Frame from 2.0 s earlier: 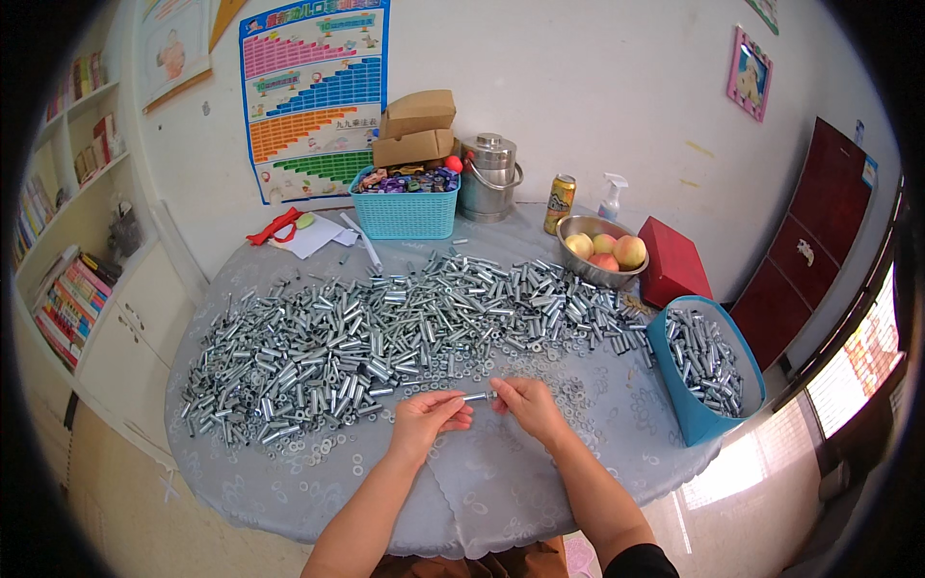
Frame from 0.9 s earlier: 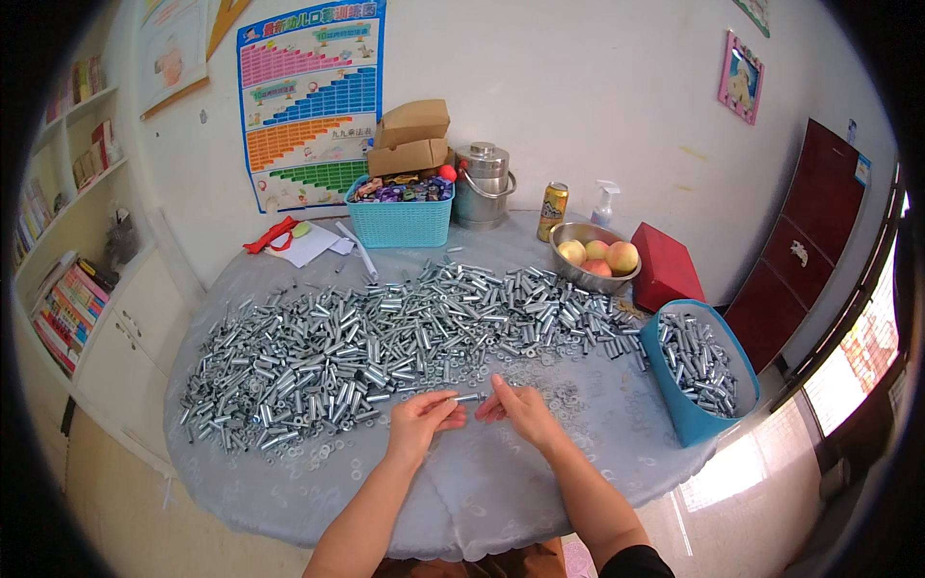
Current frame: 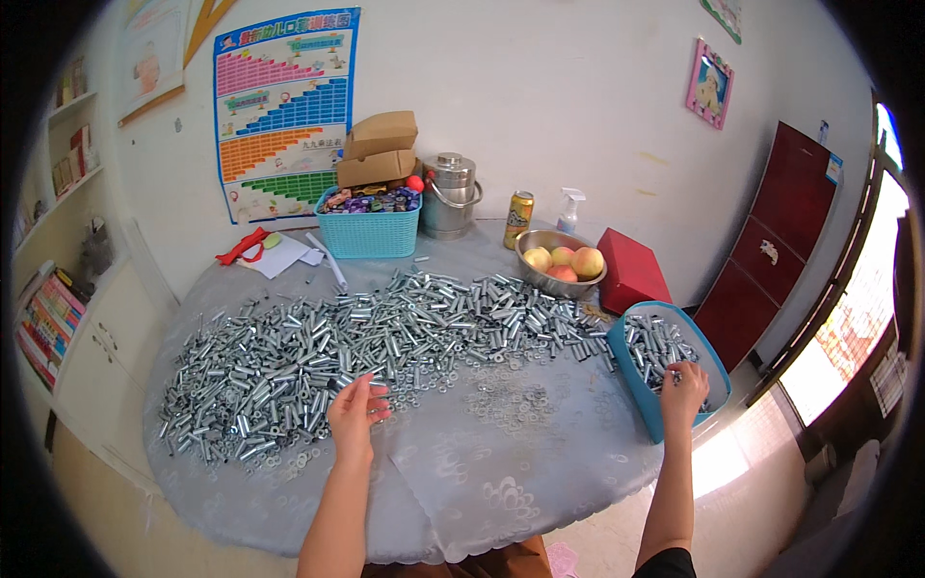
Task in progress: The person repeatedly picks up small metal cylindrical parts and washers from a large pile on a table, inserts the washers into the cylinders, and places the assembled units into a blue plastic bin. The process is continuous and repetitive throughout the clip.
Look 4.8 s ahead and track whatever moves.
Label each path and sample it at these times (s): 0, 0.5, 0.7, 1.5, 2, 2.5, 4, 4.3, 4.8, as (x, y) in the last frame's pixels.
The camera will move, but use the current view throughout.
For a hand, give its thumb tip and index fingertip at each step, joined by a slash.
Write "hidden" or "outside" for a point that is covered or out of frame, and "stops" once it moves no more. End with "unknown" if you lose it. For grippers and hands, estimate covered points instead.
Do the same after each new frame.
metal sleeve with bolt: hidden hidden hidden (402, 346) (417, 396) (424, 411) (417, 408) stops
small flat washer: hidden hidden hidden hidden hidden hidden (459, 397) (442, 407) (429, 408)
left hand: (365, 381)/(372, 378) (362, 385)/(367, 380) (360, 386)/(364, 379) (368, 389)/(372, 382) (408, 399)/(408, 390) (429, 417)/(425, 407) (418, 406)/(413, 390) (405, 401)/(401, 391) (401, 401)/(401, 399)
right hand: (670, 371)/(673, 366) (471, 360)/(461, 353) (455, 354)/(445, 349) (396, 351)/(407, 344) (422, 398)/(425, 393) (439, 408)/(435, 395) (467, 397)/(469, 393) (449, 404)/(448, 398) (438, 406)/(437, 398)

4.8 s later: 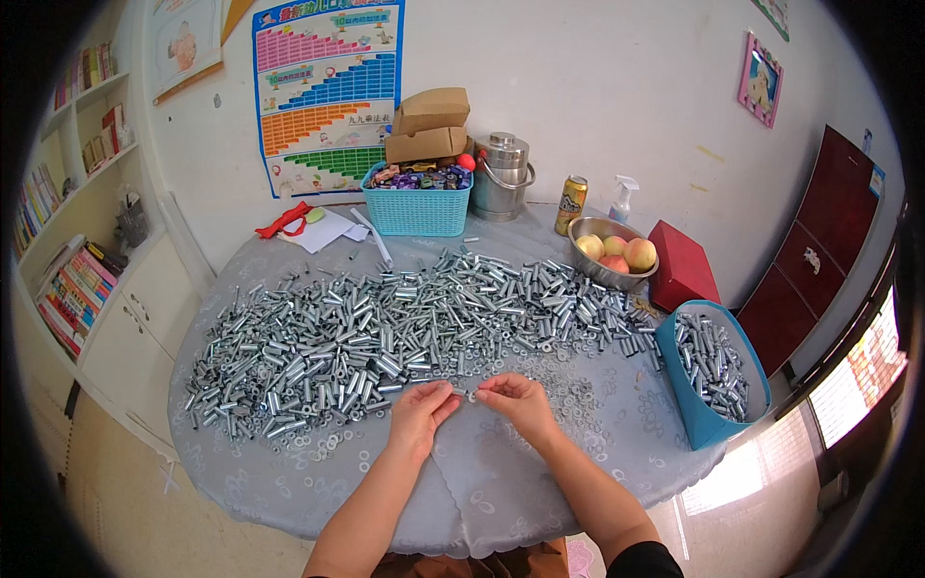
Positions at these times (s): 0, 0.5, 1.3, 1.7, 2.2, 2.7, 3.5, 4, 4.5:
metal sleeve with bolt: (457, 392) (460, 391) (441, 373) (450, 379) (466, 386) (460, 380) (470, 385) (665, 332) (694, 360)
left hand: (444, 387)/(444, 384) (442, 386)/(445, 385) (427, 377)/(430, 376) (436, 381)/(439, 378) (449, 387)/(452, 385) (444, 383)/(447, 382) (455, 387)/(456, 383) (433, 376)/(437, 371) (412, 370)/(416, 366)
right hand: (482, 394)/(482, 386) (481, 396)/(479, 386) (465, 404)/(466, 387) (476, 394)/(479, 382) (486, 385)/(486, 377) (499, 373)/(483, 385) (496, 377)/(483, 378) (666, 340)/(671, 329) (687, 355)/(689, 346)

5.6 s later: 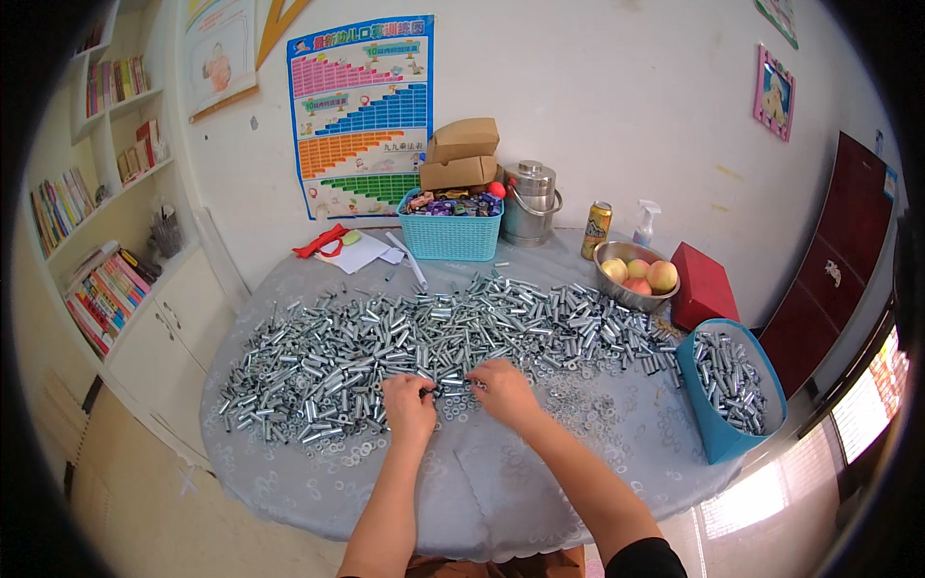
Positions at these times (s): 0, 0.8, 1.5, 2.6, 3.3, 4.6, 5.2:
metal sleeve with bolt: (473, 381) (509, 389) (518, 399) (509, 413) (494, 402) stops
small flat washer: hidden hidden hidden hidden (548, 411) (517, 402) hidden
left hand: (430, 395)/(430, 387) (457, 395)/(454, 392) (474, 397)/(475, 396) (493, 412)/(496, 404) (484, 405)/(487, 397) stops
right hand: (476, 386)/(475, 377) (519, 396)/(521, 384) (521, 407)/(518, 380) (508, 419)/(504, 394) (555, 416)/(557, 407) (522, 406)/(526, 402) (519, 406)/(518, 398)

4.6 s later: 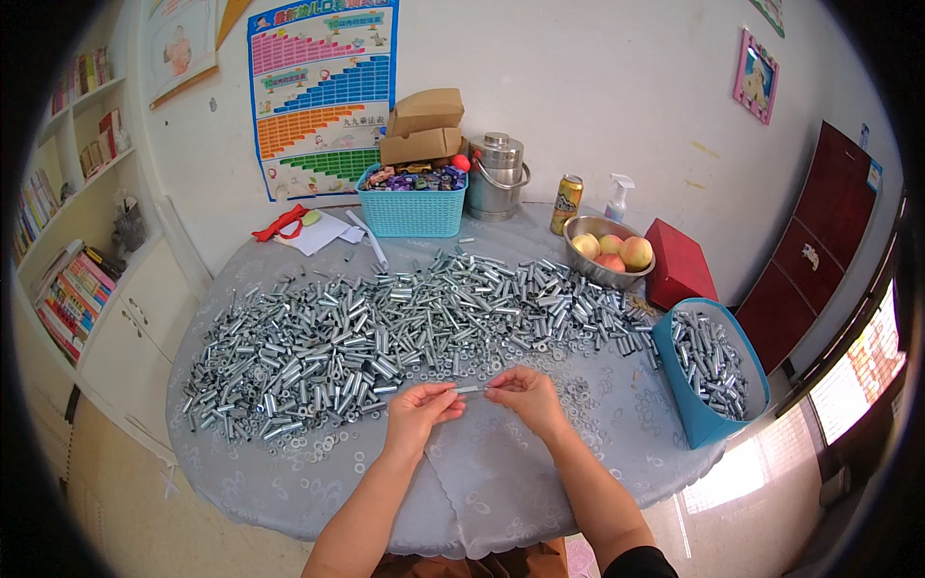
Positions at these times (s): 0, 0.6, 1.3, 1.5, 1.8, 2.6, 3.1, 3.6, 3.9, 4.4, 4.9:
right hand: (490, 392)/(494, 387) (486, 392)/(484, 383) (489, 389)/(488, 360) (487, 388)/(487, 361) (506, 372)/(505, 352) (492, 384)/(493, 371) (489, 387)/(489, 389) (487, 390)/(487, 388) (497, 375)/(492, 395) (498, 374)/(482, 386) (498, 375)/(484, 374)

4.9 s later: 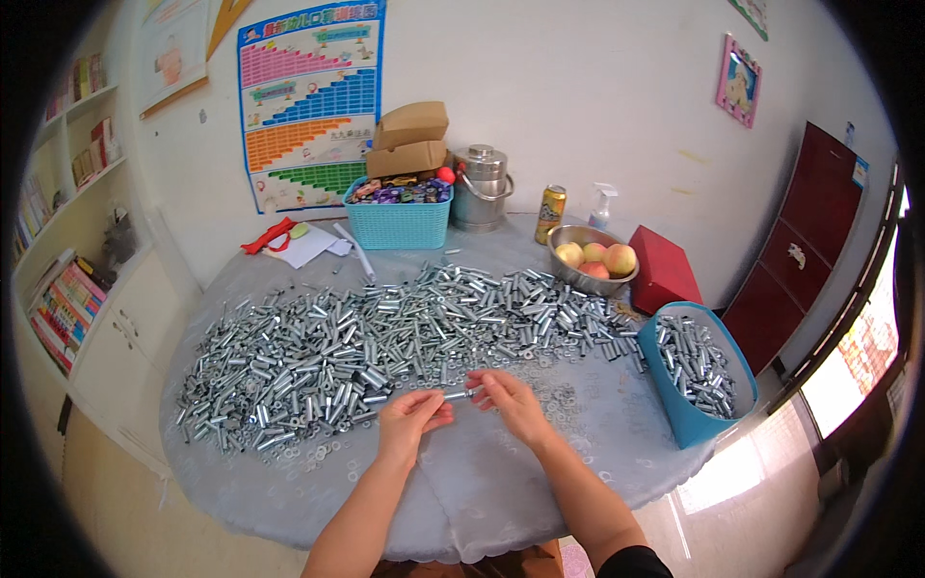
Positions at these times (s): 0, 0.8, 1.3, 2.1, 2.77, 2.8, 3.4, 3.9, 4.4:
metal sleeve with bolt: (457, 394) (714, 358) hidden hidden hidden hidden hidden hidden hidden
metal sleeve with bolt: hidden hidden hidden (485, 358) (468, 394) stops
left hand: (436, 397)/(440, 393) (415, 385)/(423, 383) (396, 383)/(403, 377) (403, 387)/(409, 380) (445, 401)/(445, 387) (445, 402)/(445, 389) (429, 395)/(432, 394) (440, 399)/(445, 401) (444, 401)/(449, 408)
right hand: (483, 383)/(470, 382) (710, 358)/(714, 347) (525, 353)/(526, 348) (487, 364)/(491, 356) (469, 406)/(470, 392) (467, 408)/(468, 394) (477, 394)/(479, 380) (477, 396)/(478, 384) (474, 401)/(473, 387)

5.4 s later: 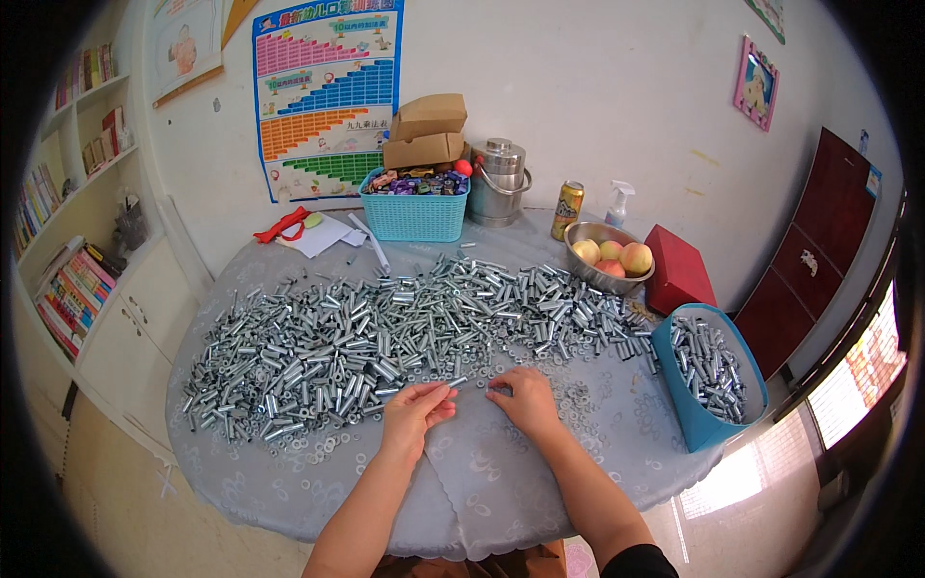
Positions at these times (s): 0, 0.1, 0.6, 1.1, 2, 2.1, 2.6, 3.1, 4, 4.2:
metal sleeve with bolt: (455, 383) (457, 383) (456, 385) (461, 389) (470, 392) (467, 390) (455, 385) (460, 384) (473, 393) (473, 394)
small flat washer: hidden hidden (508, 401) (510, 409) (483, 388) (480, 388) hidden hidden hidden hidden
right hand: (493, 394)/(497, 385) (493, 394)/(497, 386) (515, 408)/(514, 397) (512, 413)/(515, 405) (487, 397)/(491, 384) (487, 398)/(489, 385) (494, 390)/(490, 378) (488, 390)/(491, 379) (492, 395)/(494, 386) (493, 393)/(494, 391)

